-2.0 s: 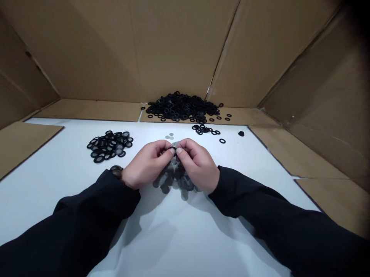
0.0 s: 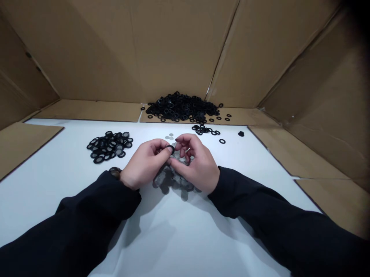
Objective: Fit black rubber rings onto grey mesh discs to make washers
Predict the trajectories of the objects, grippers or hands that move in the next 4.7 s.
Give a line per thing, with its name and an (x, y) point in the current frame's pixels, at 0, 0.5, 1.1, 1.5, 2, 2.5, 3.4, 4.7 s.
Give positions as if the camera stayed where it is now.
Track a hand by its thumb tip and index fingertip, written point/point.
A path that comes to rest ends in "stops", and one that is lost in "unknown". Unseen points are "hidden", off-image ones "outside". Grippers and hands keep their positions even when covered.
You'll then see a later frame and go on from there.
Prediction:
black rubber ring with mesh disc: (171, 149) (173, 152) (173, 151) (172, 151) (173, 154) (172, 156) (24, 81) hidden
left hand: (177, 148)/(174, 154) (178, 152)/(176, 158) (175, 153)/(172, 158) (175, 152)/(172, 157) (177, 155)/(177, 158) (176, 156)/(175, 160) (28, 71)/(26, 83) (89, 138)/(92, 135)
right hand: (172, 158)/(176, 142) (176, 158)/(170, 148) (177, 155)/(177, 157) (177, 151)/(176, 154) (177, 161)/(168, 150) (178, 162)/(164, 152) (146, 172)/(139, 166) (202, 130)/(203, 125)

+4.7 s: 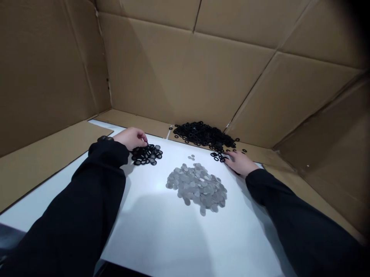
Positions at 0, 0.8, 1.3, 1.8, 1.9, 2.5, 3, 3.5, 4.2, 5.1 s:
black rubber ring: hidden hidden hidden hidden hidden hidden hidden hidden (219, 159) (204, 164)
left hand: (149, 144)/(148, 143) (134, 102)/(144, 100) unknown
right hand: (224, 158)/(224, 154) (221, 161)/(219, 157) outside/(124, 230) (174, 203)/(170, 179) (189, 192)/(184, 174) (217, 153)/(216, 146) (222, 156)/(217, 153) (225, 160)/(222, 155) (219, 163)/(218, 155) (208, 179)/(205, 172)

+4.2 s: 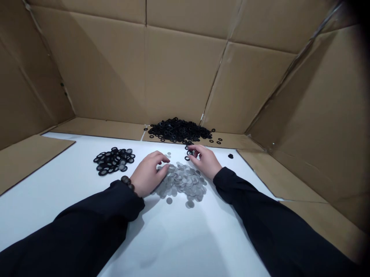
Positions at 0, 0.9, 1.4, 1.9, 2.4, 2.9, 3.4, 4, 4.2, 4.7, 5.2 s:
black rubber ring: (188, 153) (167, 161) (165, 157) (161, 158) (164, 158) (166, 160) (168, 162) stops
left hand: (169, 164)/(170, 163) (168, 161)/(164, 167) (166, 158)/(162, 163) (164, 157)/(161, 160) (164, 159)/(162, 163) (166, 159)/(162, 164) (169, 161)/(165, 165) (172, 167)/(171, 170) (172, 168)/(171, 168) (171, 166)/(169, 170) (174, 161)/(171, 165)
right hand: (189, 157)/(187, 149) (175, 176)/(172, 169) (175, 176)/(172, 169) (173, 178)/(170, 173) (176, 168)/(174, 168) (176, 169)/(173, 168) (175, 165)/(173, 162) (173, 168)/(173, 164) (171, 169)/(174, 167) (170, 167)/(175, 169) (170, 165)/(174, 168)

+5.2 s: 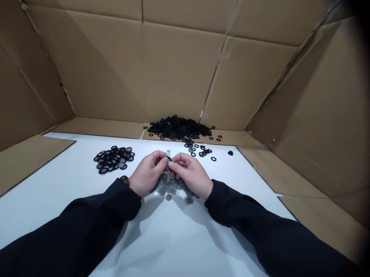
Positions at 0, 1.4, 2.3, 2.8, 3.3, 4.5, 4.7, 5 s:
left hand: (171, 158)/(169, 163) (173, 161)/(168, 164) (172, 164)/(169, 165) (172, 167)/(167, 167) (171, 169)/(168, 170) (174, 162)/(169, 164) (173, 164)/(170, 167) (173, 167)/(169, 172)

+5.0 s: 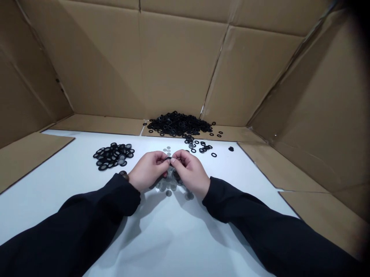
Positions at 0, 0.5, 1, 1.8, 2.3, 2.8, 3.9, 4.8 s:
left hand: (172, 163)/(168, 168) (172, 162)/(170, 164) (172, 161)/(169, 164) (172, 160)/(170, 163) (171, 158)/(168, 160) (171, 161)/(168, 162) (174, 160)/(170, 163) (172, 158)/(168, 160)

